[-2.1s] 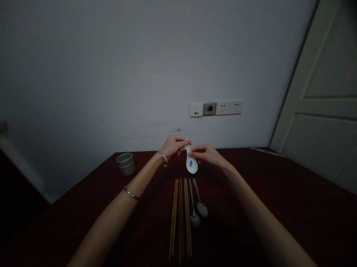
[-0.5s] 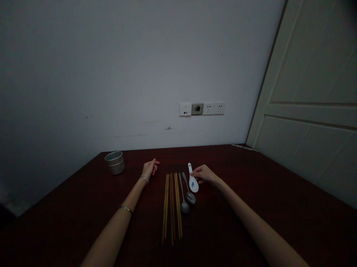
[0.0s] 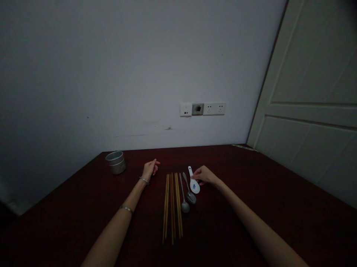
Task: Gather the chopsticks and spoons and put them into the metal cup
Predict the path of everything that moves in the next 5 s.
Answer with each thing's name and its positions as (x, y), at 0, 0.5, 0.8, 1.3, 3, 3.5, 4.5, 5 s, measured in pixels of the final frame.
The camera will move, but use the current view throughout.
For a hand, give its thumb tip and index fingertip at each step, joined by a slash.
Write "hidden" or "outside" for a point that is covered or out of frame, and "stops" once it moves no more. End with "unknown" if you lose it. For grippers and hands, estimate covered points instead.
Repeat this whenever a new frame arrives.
metal cup: (116, 162) (116, 162) (116, 162) (116, 162) (116, 163) (116, 163) (177, 157) (178, 159)
left hand: (157, 160)/(159, 164) (157, 160)/(160, 164) (157, 160)/(160, 164) (157, 160)/(160, 164) (121, 160)/(101, 155) (123, 158)/(105, 153) (182, 156)/(171, 146) (182, 158)/(171, 148)
right hand: (190, 178)/(192, 179) (191, 179)/(193, 180) (191, 180)/(193, 180) (191, 179)/(194, 181) (206, 170)/(207, 167) stops

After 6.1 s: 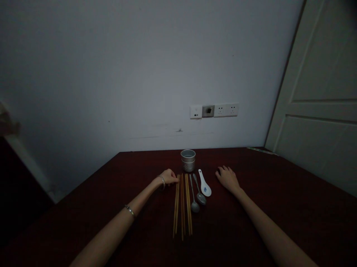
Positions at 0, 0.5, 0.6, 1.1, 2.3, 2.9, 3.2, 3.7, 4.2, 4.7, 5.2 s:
pair of light wooden chopsticks: (176, 204) (176, 204) (176, 204) (177, 204) (185, 176) (188, 168) (189, 161) (186, 158) (185, 158) (188, 158) (188, 157)
left hand: (178, 181)/(175, 183) (179, 181)/(175, 185) (180, 182)/(175, 184) (181, 181)/(176, 179) (183, 143)/(179, 147) (184, 140)/(182, 143) (188, 139)/(188, 140) (187, 138)/(187, 139) (190, 141)/(192, 141) (193, 143)/(194, 144) (194, 145)/(195, 147)
right hand: (217, 172)/(219, 168) (217, 172)/(219, 169) (217, 172)/(219, 168) (217, 172)/(219, 169) (180, 157)/(179, 156) (183, 154)/(182, 154) (186, 151)/(183, 150) (185, 152)/(182, 152) (189, 132)/(187, 125) (188, 133)/(185, 130) (189, 134)/(187, 132)

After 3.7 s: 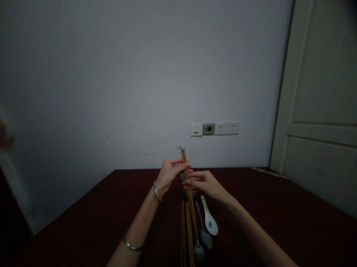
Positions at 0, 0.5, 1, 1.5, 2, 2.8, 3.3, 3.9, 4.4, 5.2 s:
pair of light wooden chopsticks: (189, 192) (189, 194) (193, 196) (193, 194) (188, 185) (186, 152) (187, 163) (187, 167) stops
left hand: (189, 164)/(189, 164) (193, 168)/(195, 168) (197, 171)/(198, 171) (198, 173)/(199, 175) (191, 158)/(191, 159) (189, 140)/(188, 142) (189, 151)/(189, 152) (190, 156)/(188, 157) (189, 158)/(188, 158) (190, 161)/(189, 160)
right hand: (188, 181)/(184, 180) (192, 160)/(189, 150) (191, 160)/(188, 155) (192, 161)/(190, 157) (210, 152)/(206, 150) (227, 178)/(225, 179) stops

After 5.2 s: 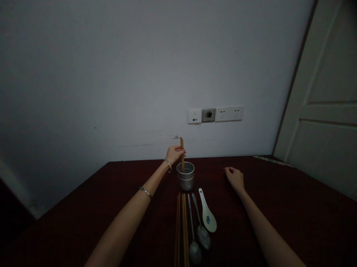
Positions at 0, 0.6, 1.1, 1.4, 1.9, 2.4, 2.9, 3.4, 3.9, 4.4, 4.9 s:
pair of reddish-brown wooden chopsticks: (177, 235) (177, 235) (177, 235) (177, 235) (177, 235) (177, 235) (179, 236) (178, 234) (177, 213) (182, 205) (184, 192)
left hand: (186, 151)/(185, 150) (173, 150)/(172, 150) (172, 180)/(169, 183) (176, 205)/(170, 207) (181, 214)/(171, 217) (180, 211)/(173, 215) (182, 213)/(176, 214) (183, 209)/(178, 208) (181, 183)/(175, 183) (179, 162)/(176, 167) (181, 159)/(179, 162)
right hand: (226, 168)/(224, 170) (226, 168)/(224, 170) (226, 171)/(226, 167) (223, 181)/(221, 171) (226, 187)/(226, 178) (227, 187)/(225, 182) (227, 187)/(225, 182) (226, 188)/(225, 181) (230, 181)/(226, 175) (178, 192)/(173, 178) (176, 180)/(173, 179)

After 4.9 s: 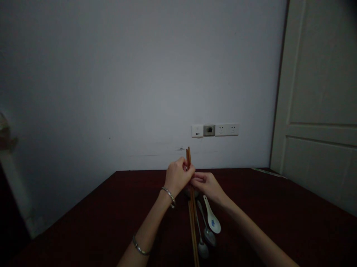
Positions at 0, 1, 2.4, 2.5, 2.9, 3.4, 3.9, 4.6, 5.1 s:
pair of reddish-brown wooden chopsticks: (192, 194) (193, 187) (199, 191) stops
left hand: (191, 165)/(189, 167) (198, 166)/(198, 167) (202, 170)/(204, 169) stops
right hand: (188, 181)/(185, 181) (205, 158)/(200, 149) (198, 159)/(196, 151) (197, 160)/(196, 151) (198, 162)/(195, 154) (199, 162)/(197, 153) (200, 162)/(197, 158) (201, 162)/(197, 157) (201, 165)/(196, 154)

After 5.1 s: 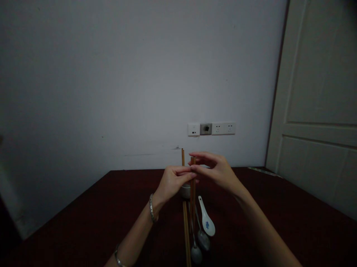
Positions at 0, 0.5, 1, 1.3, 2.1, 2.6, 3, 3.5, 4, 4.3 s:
pair of reddish-brown wooden chopsticks: (193, 197) (193, 196) (193, 197) (192, 197) (191, 197) (191, 152) (190, 149) (188, 166) stops
left hand: (197, 174)/(199, 172) (197, 174)/(199, 175) (197, 174)/(199, 175) (196, 174)/(199, 174) (197, 175)/(199, 174) (164, 165)/(167, 170) (158, 178)/(160, 183) stops
right hand: (194, 167)/(189, 155) (193, 164)/(190, 158) (194, 165)/(190, 159) (193, 165)/(190, 155) (191, 166)/(190, 164) (191, 130)/(191, 130) (189, 131)/(190, 130) (186, 150)/(187, 149) (185, 152)/(186, 152) (185, 154)/(186, 152)

